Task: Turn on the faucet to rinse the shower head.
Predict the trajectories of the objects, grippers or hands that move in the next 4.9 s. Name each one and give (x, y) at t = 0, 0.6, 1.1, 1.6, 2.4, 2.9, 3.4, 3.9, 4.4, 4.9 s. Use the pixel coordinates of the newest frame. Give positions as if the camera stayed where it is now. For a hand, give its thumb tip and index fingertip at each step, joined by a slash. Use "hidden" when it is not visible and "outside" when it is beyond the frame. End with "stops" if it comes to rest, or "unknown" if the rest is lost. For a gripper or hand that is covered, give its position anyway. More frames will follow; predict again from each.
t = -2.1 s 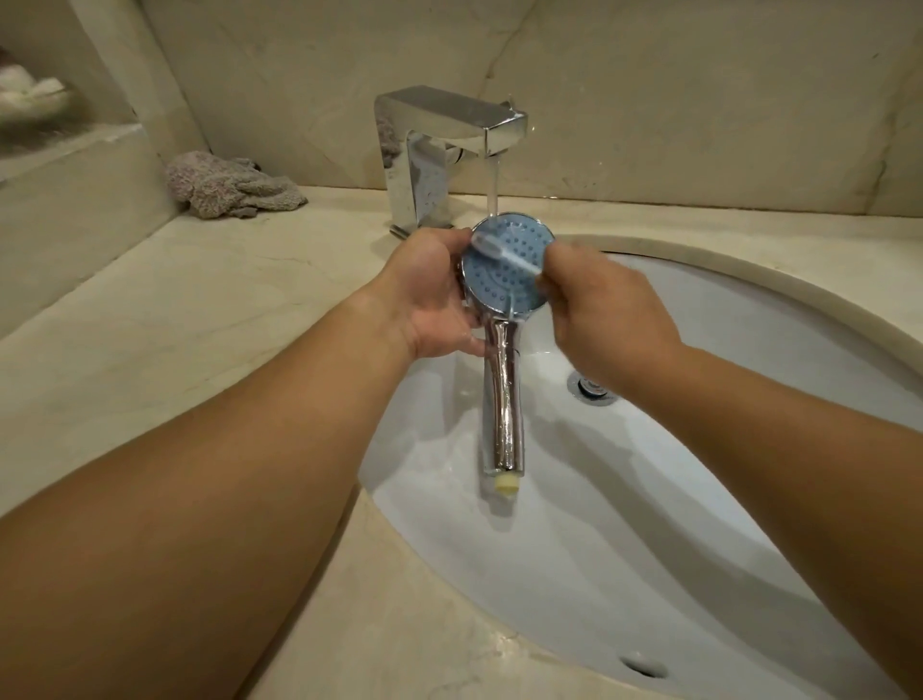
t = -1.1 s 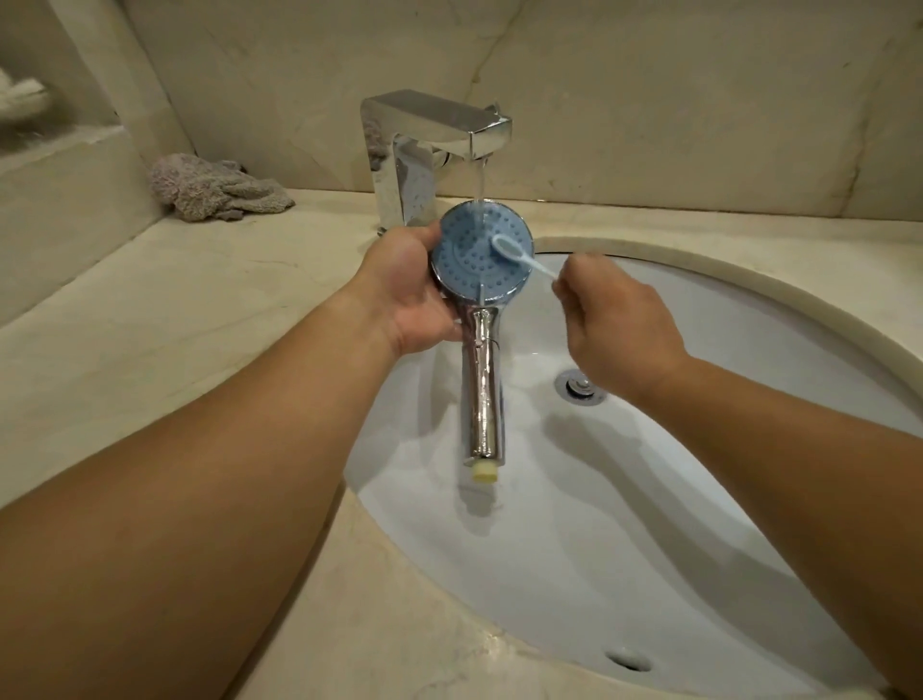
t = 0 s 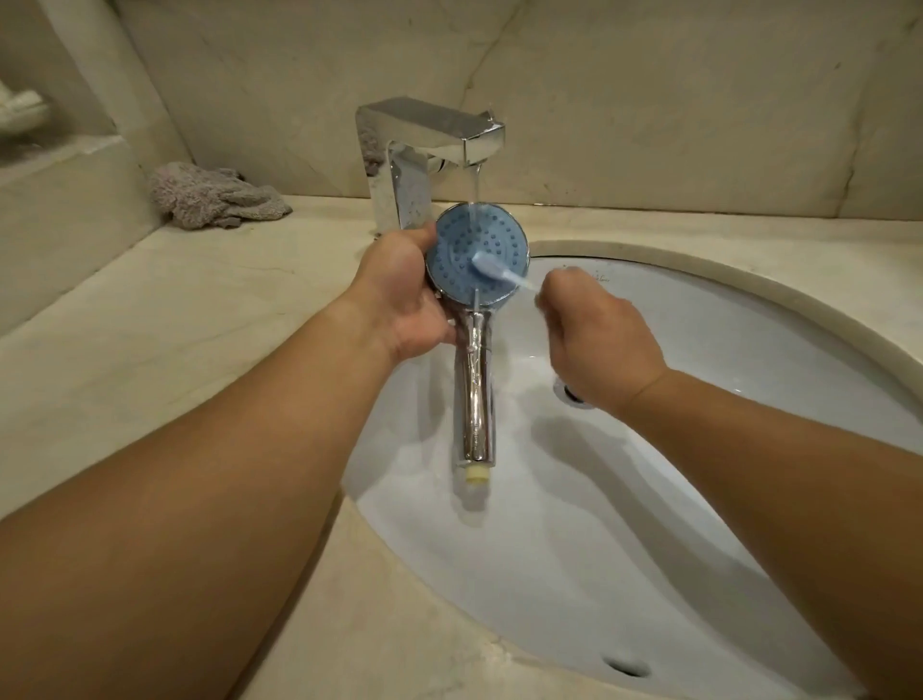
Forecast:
white and blue toothbrush: (534, 289) (535, 291) (535, 268) (516, 255) (526, 260) (532, 241) (528, 249) (524, 273) (529, 299) (553, 236)
left hand: (432, 239)/(475, 239) (427, 237)/(467, 237) (437, 230)/(478, 236) (446, 221)/(496, 236) (444, 225)/(496, 234) (455, 230)/(502, 239) (448, 231)/(498, 238) (421, 226)/(476, 232) (416, 227)/(462, 223) (433, 215)/(474, 222)
right hand: (547, 297)/(555, 310) (548, 304)/(552, 314) (552, 277)/(557, 294) (537, 269)/(535, 274) (538, 284)/(541, 282) (547, 262)/(546, 268) (542, 268)/(542, 276) (540, 287)/(545, 294) (546, 301)/(550, 305) (564, 242)/(576, 260)

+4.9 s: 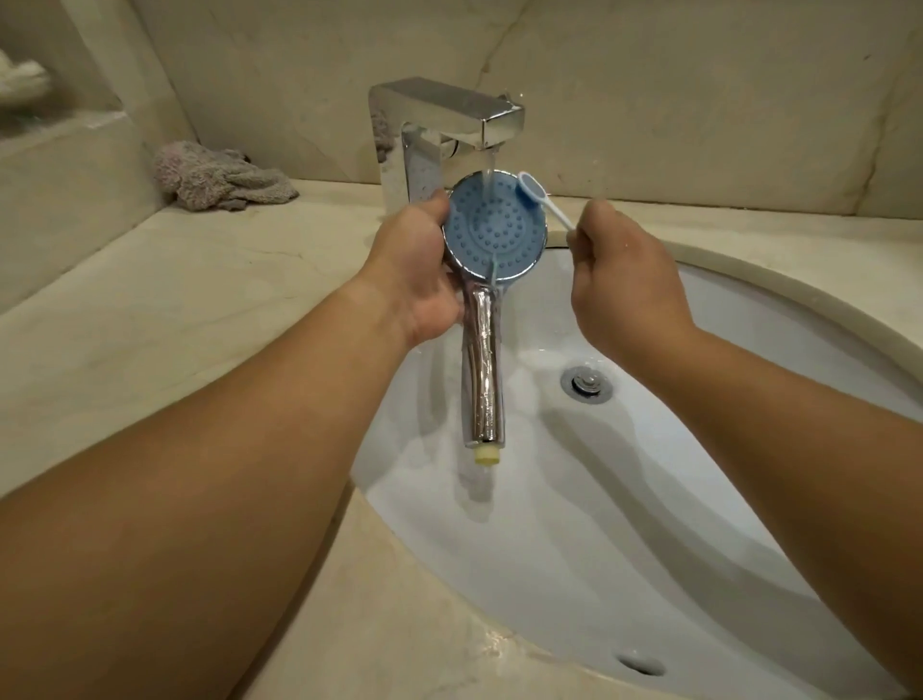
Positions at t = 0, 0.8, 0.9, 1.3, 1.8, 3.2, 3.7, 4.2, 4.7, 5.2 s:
white and blue toothbrush: (568, 225) (545, 247) (523, 279) (551, 226) (546, 232) (523, 242) (536, 293) (572, 238) (516, 263) (524, 275)
left hand: (445, 201)/(486, 210) (454, 203)/(503, 211) (459, 204)/(506, 214) (476, 211)/(516, 221) (473, 211)/(514, 223) (464, 210)/(509, 217) (434, 205)/(480, 201) (441, 200)/(479, 203) (436, 194)/(488, 207) (439, 197)/(487, 211)
right hand: (580, 231)/(591, 250) (555, 268)/(557, 269) (542, 285)/(545, 285) (561, 253)/(565, 258) (561, 256)/(561, 263) (540, 260)/(538, 263) (549, 303)/(556, 315) (582, 248)/(591, 266) (533, 277)/(537, 281) (543, 286)/(544, 292)

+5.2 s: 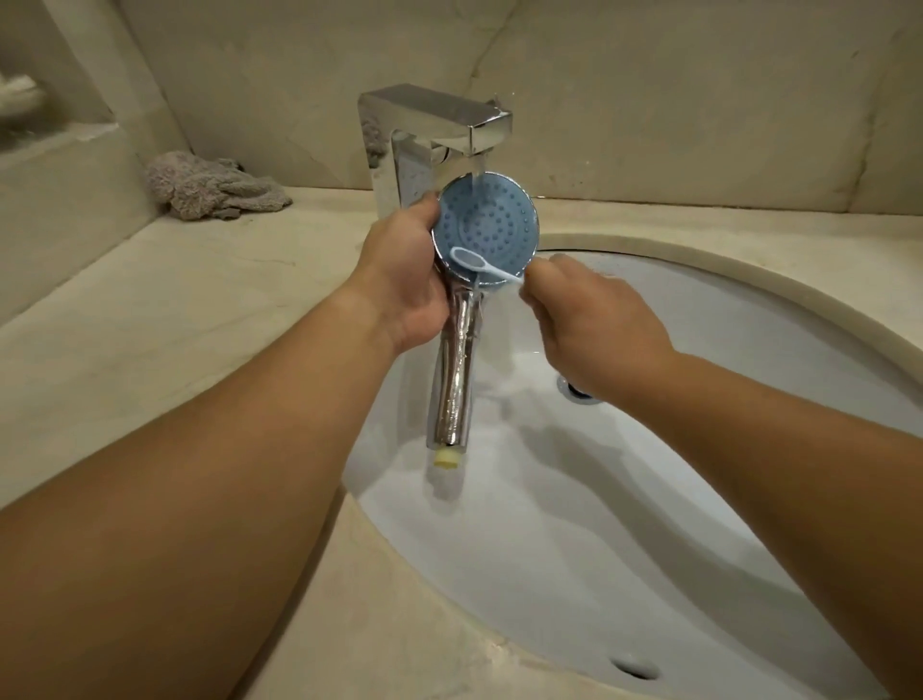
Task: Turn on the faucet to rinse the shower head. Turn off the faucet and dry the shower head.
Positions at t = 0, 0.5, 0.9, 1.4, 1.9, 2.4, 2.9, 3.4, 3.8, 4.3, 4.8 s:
chrome shower head with blue face: (470, 283) (481, 294) (468, 283) (469, 278) (461, 294) (497, 302) (473, 305) (480, 301) (491, 278) (569, 246) (579, 215)
white and blue toothbrush: (516, 279) (520, 244) (569, 248) (601, 254) (650, 377) (611, 271) (566, 141) (545, 118) (593, 182) (690, 230) (769, 232)
left hand: (430, 203)/(479, 215) (464, 212)/(509, 223) (432, 212)/(474, 212) (425, 189)/(461, 208) (472, 217)/(470, 214) (509, 226)/(508, 216) (468, 232)/(466, 217) (464, 235)/(462, 219) (465, 212)/(466, 198) (542, 273)/(530, 183) (563, 293)/(564, 266)
right hand: (535, 290)/(537, 295) (540, 264)/(539, 266) (578, 260)/(592, 278) (608, 261)/(619, 275) (669, 383)/(676, 408) (576, 301)/(580, 307) (548, 154)/(527, 136) (527, 148)/(500, 119) (538, 163)/(526, 203) (586, 257)/(594, 206) (682, 237)/(704, 215)

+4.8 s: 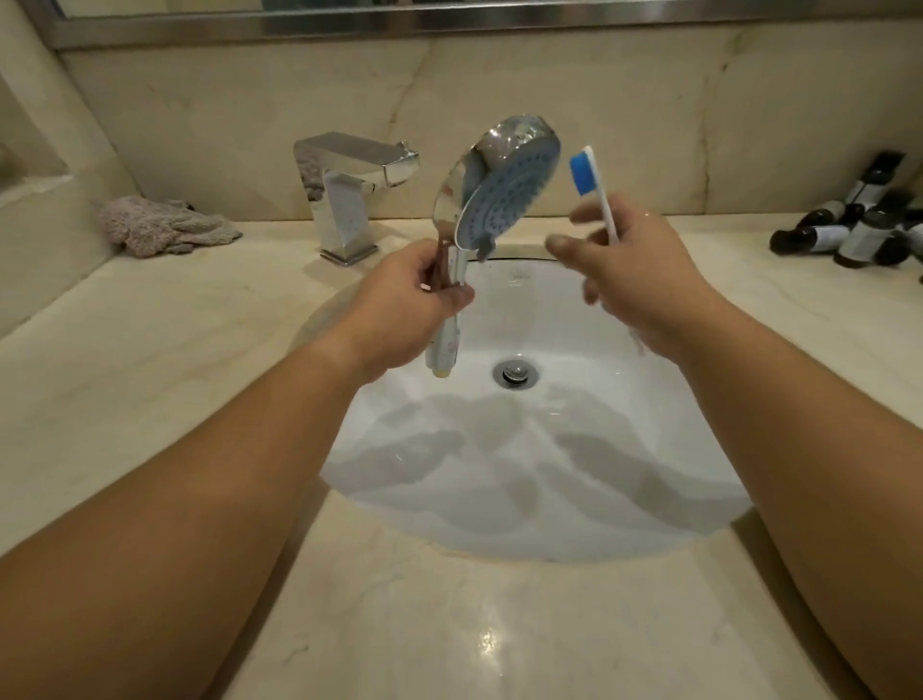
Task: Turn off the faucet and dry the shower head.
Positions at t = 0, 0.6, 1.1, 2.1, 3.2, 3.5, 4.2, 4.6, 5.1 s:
chrome shower head with blue face: (476, 228) (514, 224) (503, 272) (515, 264) (523, 225) (539, 242) (542, 267) (591, 268) (593, 249)
white and blue toothbrush: (610, 231) (577, 275) (573, 279) (555, 286) (573, 262) (580, 261) (578, 274) (626, 275) (631, 261)
left hand: (472, 290)/(470, 268) (531, 304)/(497, 281) (549, 326)/(506, 296) (530, 319)/(537, 290) (522, 296)/(534, 262) (516, 326)/(547, 285) (467, 319)/(478, 299) (458, 308)/(472, 294) (449, 301)/(468, 289)
right hand: (549, 239)/(569, 222) (498, 278)/(521, 269) (498, 284)/(527, 268) (504, 288)/(506, 279) (518, 264)/(522, 250) (511, 288)/(532, 270) (532, 315)/(543, 304) (571, 300)/(580, 301) (574, 297)/(585, 292)

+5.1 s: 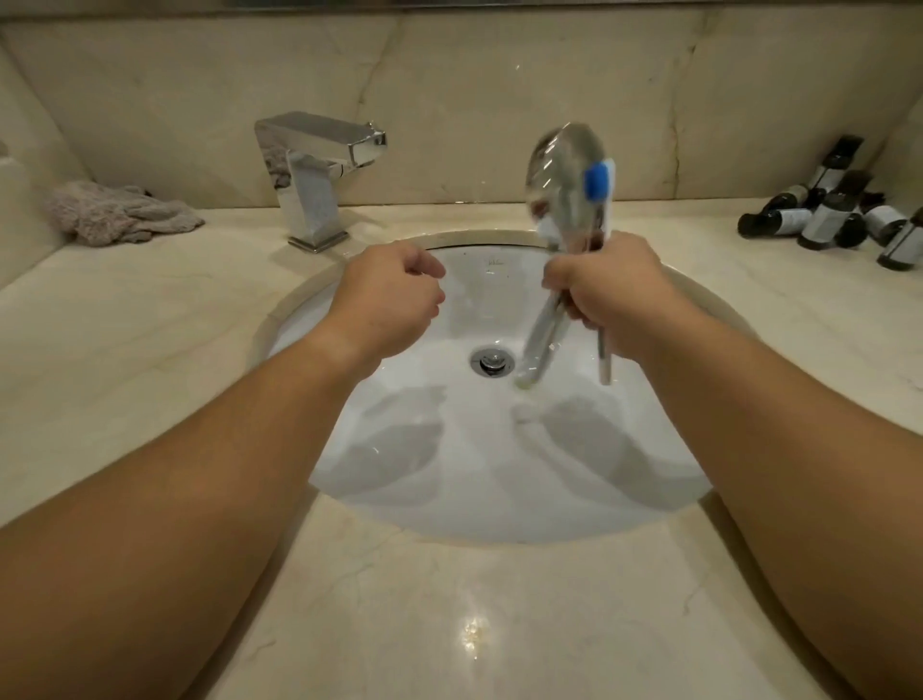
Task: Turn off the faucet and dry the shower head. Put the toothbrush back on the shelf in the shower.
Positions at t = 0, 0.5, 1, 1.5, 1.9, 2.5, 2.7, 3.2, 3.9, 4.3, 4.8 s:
chrome shower head with blue face: (565, 231) (545, 233) (489, 277) (467, 282) (469, 275) (916, 401) outside hidden hidden hidden hidden
white and blue toothbrush: (603, 242) (580, 243) (550, 280) (635, 302) (691, 356) outside hidden hidden hidden hidden hidden
left hand: (422, 286)/(442, 274) (459, 291)/(461, 273) (505, 312)/(510, 304) (475, 300)/(473, 311) (480, 285)/(477, 295) outside/(915, 433) outside unknown
right hand: (548, 280)/(559, 275) (521, 290)/(529, 287) (516, 280)/(504, 280) (646, 341)/(617, 301) (705, 397)/(677, 384) outside unknown

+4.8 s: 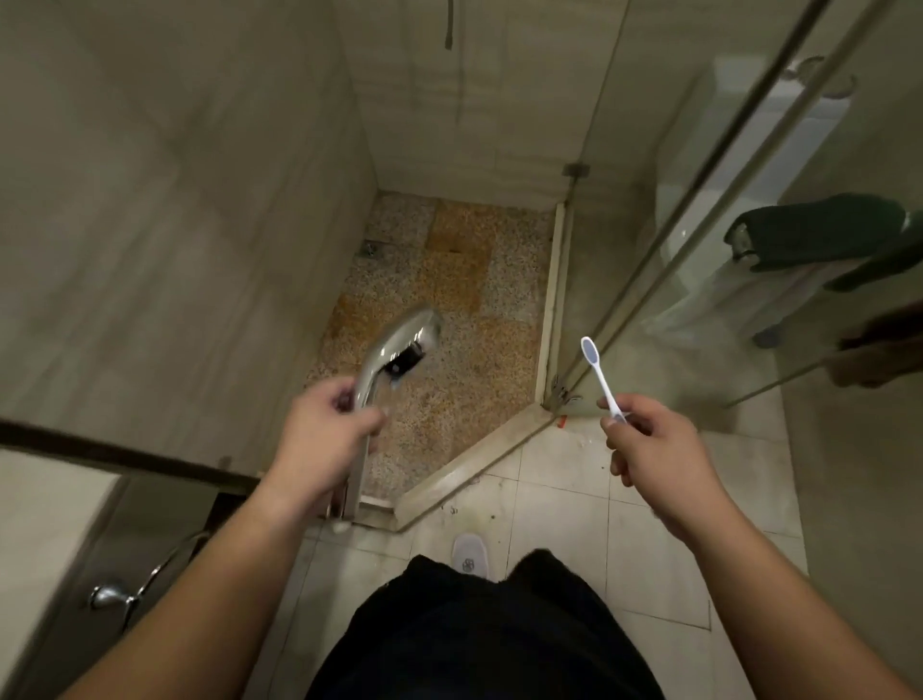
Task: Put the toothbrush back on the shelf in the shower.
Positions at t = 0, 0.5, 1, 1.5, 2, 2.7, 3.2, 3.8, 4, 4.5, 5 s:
chrome shower head with blue face: (372, 378) (358, 201) (307, 123) outside outside outside outside outside outside outside outside
white and blue toothbrush: (616, 411) (544, 234) (479, 67) (512, 60) outside outside outside outside outside outside outside
left hand: (387, 413)/(386, 393) (374, 230)/(368, 222) (318, 153)/(315, 139) outside outside outside outside outside outside outside outside
right hand: (610, 419)/(596, 410) (543, 248)/(529, 243) (478, 85)/(469, 78) (509, 76)/(504, 70) outside outside outside outside outside outside outside

